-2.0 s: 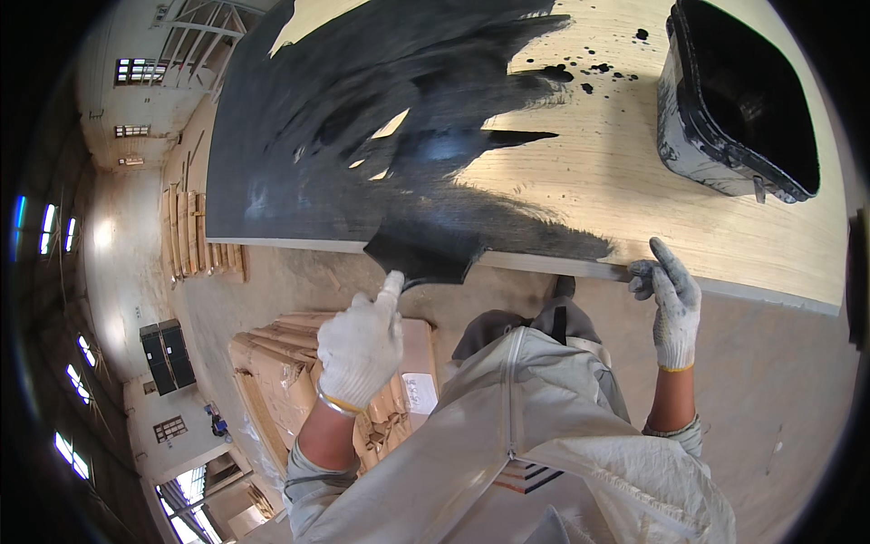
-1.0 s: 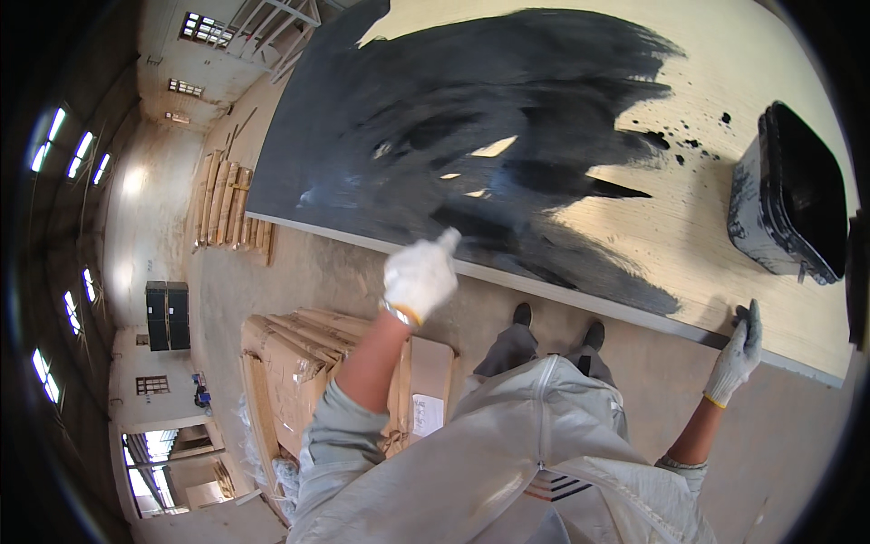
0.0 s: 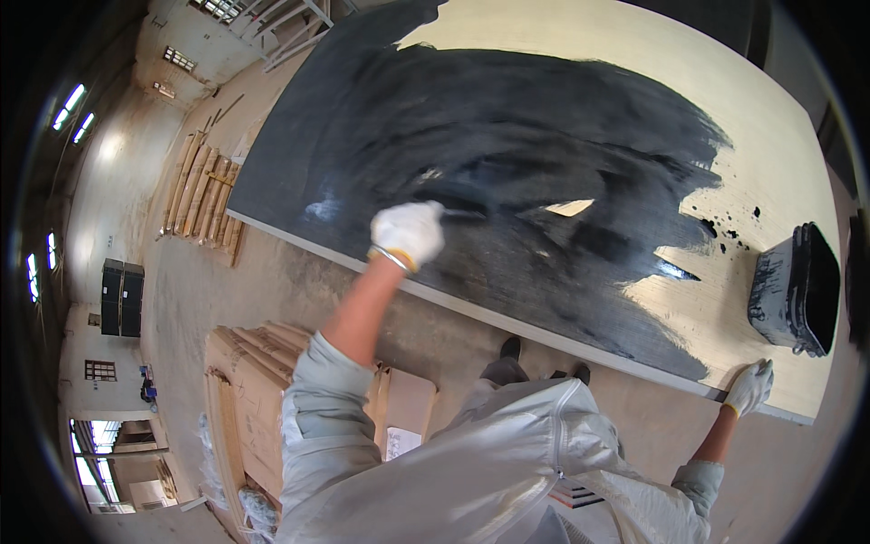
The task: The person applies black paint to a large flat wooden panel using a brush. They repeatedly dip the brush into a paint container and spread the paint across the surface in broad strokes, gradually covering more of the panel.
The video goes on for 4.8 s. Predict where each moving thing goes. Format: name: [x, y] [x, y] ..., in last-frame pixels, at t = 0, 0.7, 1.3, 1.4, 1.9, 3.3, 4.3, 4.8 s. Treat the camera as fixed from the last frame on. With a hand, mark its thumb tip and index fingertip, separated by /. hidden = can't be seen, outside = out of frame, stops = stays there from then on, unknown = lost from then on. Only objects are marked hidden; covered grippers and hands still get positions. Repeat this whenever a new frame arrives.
wide black paint brush: [450, 208] [417, 182] [522, 179] [570, 227] [567, 210] [562, 221] [643, 316] [631, 303]
left hand: [430, 221]/[432, 220] [395, 201]/[402, 190] [495, 197]/[501, 184] [520, 232]/[530, 217] [533, 225]/[545, 211] [535, 238]/[534, 218] [605, 329]/[609, 306] [618, 333]/[606, 317]
right hand: [761, 361]/[771, 359] [757, 361]/[767, 359] [754, 364]/[767, 357] [753, 367]/[766, 359] [749, 363]/[764, 354] [771, 373]/[786, 367] stops

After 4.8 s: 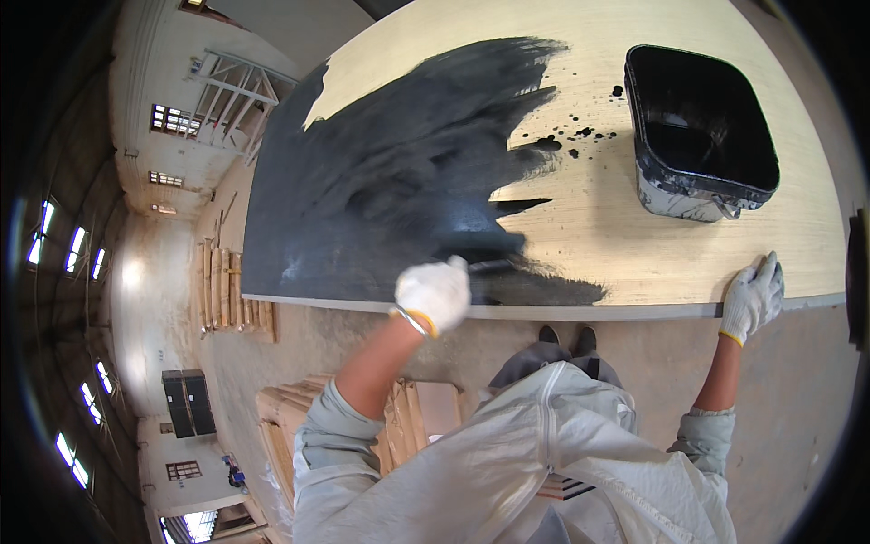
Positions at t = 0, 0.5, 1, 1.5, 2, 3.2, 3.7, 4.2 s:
wide black paint brush: [476, 254] [491, 258] [504, 216] [493, 204] [512, 252] [521, 154] [498, 152] [516, 167]
left hand: [464, 285]/[459, 275] [471, 295]/[471, 276] [475, 236]/[476, 228] [462, 222]/[471, 206] [459, 255]/[476, 239] [476, 160]/[497, 151] [458, 152]/[479, 145] [462, 150]/[487, 152]

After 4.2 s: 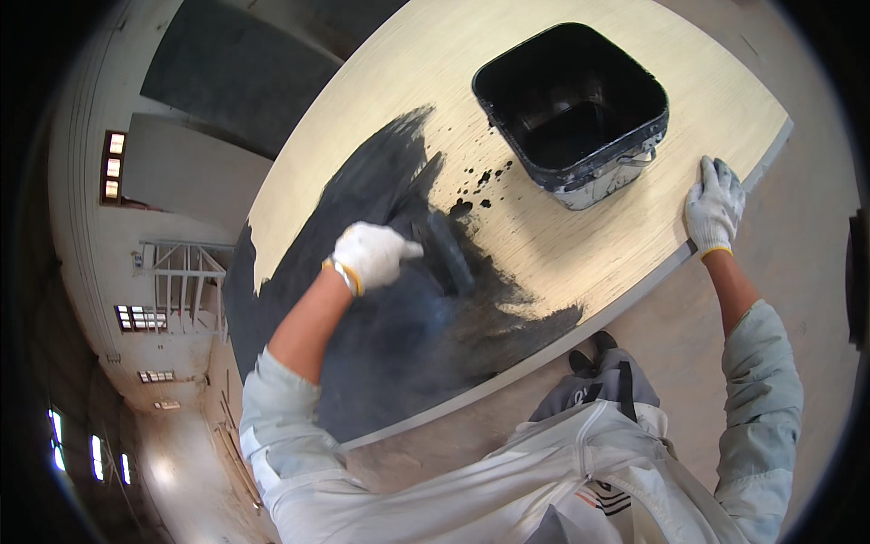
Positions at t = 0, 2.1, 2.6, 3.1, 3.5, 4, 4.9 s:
wide black paint brush: [442, 252] [514, 335] [490, 336] [528, 338] [541, 317] [551, 298] [565, 37]
left hand: [387, 265]/[410, 253] [472, 360]/[481, 345] [483, 375]/[472, 371] [530, 373]/[521, 376] [552, 356]/[529, 344] [592, 363]/[570, 351] [541, 164]/[547, 161]
right hand: [700, 182]/[707, 158] [698, 179]/[706, 153] [685, 195]/[697, 154] [694, 227]/[696, 168] [673, 299]/[648, 251] [582, 333]/[583, 333] [654, 42]/[647, 43]

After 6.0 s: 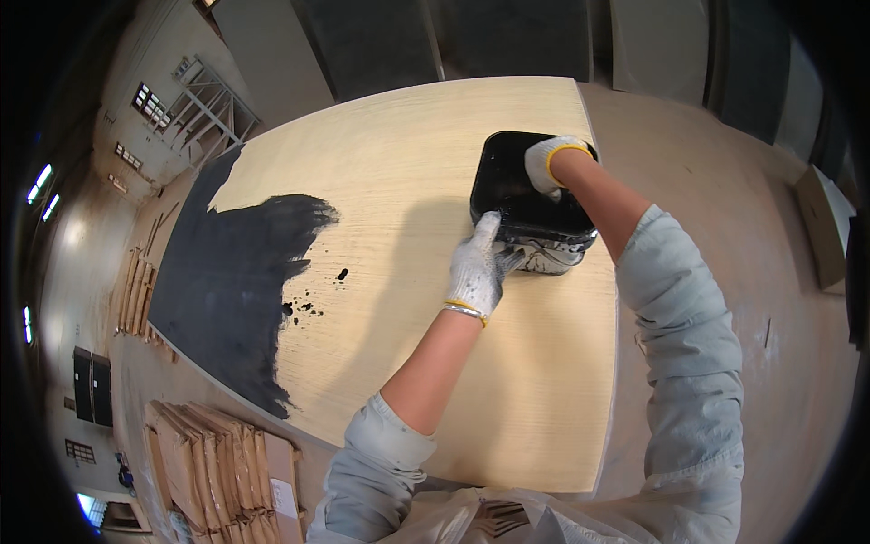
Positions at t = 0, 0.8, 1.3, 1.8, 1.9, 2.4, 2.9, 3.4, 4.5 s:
wide black paint brush: hidden hidden [568, 92] [551, 299] [542, 312] [328, 268] [356, 280] [531, 269] [559, 297]
square bucket of black paint: [533, 201] [554, 164] stops
left hand: [493, 212]/[500, 220] [525, 162]/[529, 184] [495, 258]/[487, 250] [363, 426]/[358, 415] [354, 430]/[348, 419] [362, 440]/[355, 425] [357, 441]/[352, 430] [349, 435]/[345, 431] [356, 439]/[351, 429]
right hand: [555, 195]/[549, 180] [590, 153]/[583, 151] [602, 119]/[593, 102] [574, 335]/[586, 313] [559, 347]/[570, 328] [339, 287]/[346, 277] [366, 301]/[377, 294] [524, 291]/[532, 287] [564, 328]/[574, 311]

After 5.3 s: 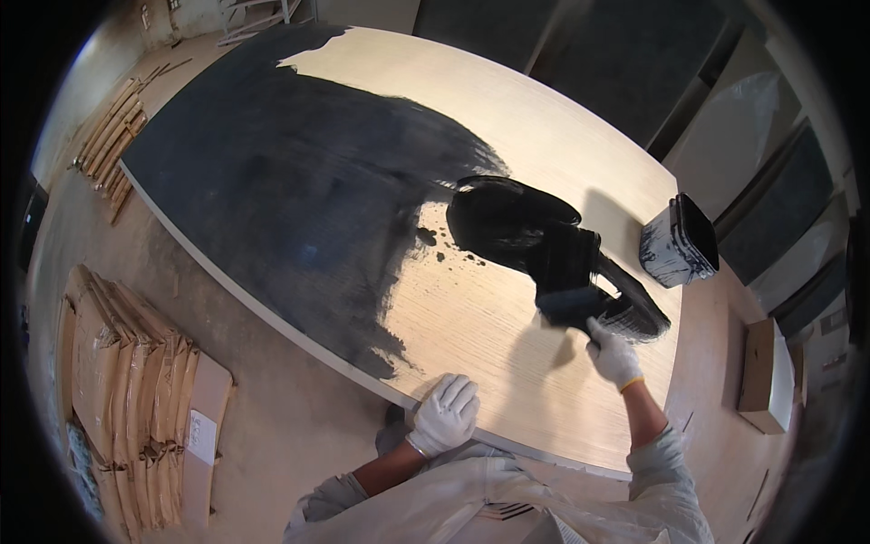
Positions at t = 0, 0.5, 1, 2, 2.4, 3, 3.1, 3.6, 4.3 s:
wide black paint brush: [575, 310] [449, 259] [428, 250] [465, 326] [462, 298] [490, 310] [535, 318] [554, 353] [557, 317]
left hand: [473, 413]/[475, 401] [473, 411]/[474, 399] [474, 413]/[475, 400] [456, 442]/[463, 429] [374, 466]/[373, 463] [353, 460]/[357, 461] [345, 453]/[349, 454] [317, 408]/[318, 412] [307, 430]/[306, 435]
right hand: [590, 343]/[591, 318] [505, 270]/[475, 257] [488, 257]/[458, 246] [525, 340]/[494, 322] [509, 321]/[484, 299] [512, 345]/[507, 326] [554, 352]/[550, 328] [562, 389]/[563, 368] [567, 353]/[564, 338]

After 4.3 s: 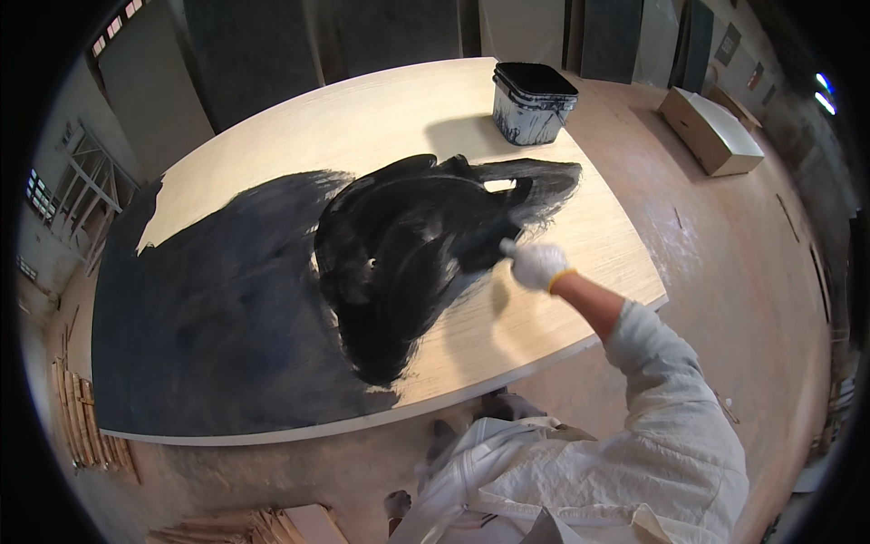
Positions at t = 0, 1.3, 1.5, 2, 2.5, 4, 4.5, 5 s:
wide black paint brush: [489, 242] [548, 165] [577, 165] [587, 175] [594, 184] [451, 164] [463, 164] [551, 165]
left hand: [404, 487]/[406, 492] [424, 469]/[426, 469] [425, 466]/[427, 467] [418, 474]/[420, 475] [437, 485]/[441, 485] [416, 474]/[419, 474] [426, 487]/[431, 487] [413, 477]/[417, 477]
right hand: [522, 261]/[510, 251] [566, 177]/[561, 171] [600, 177]/[590, 171] [616, 188]/[600, 180] [631, 185]/[606, 179] [487, 167]/[460, 157] [494, 170]/[474, 159] [559, 178]/[556, 168]

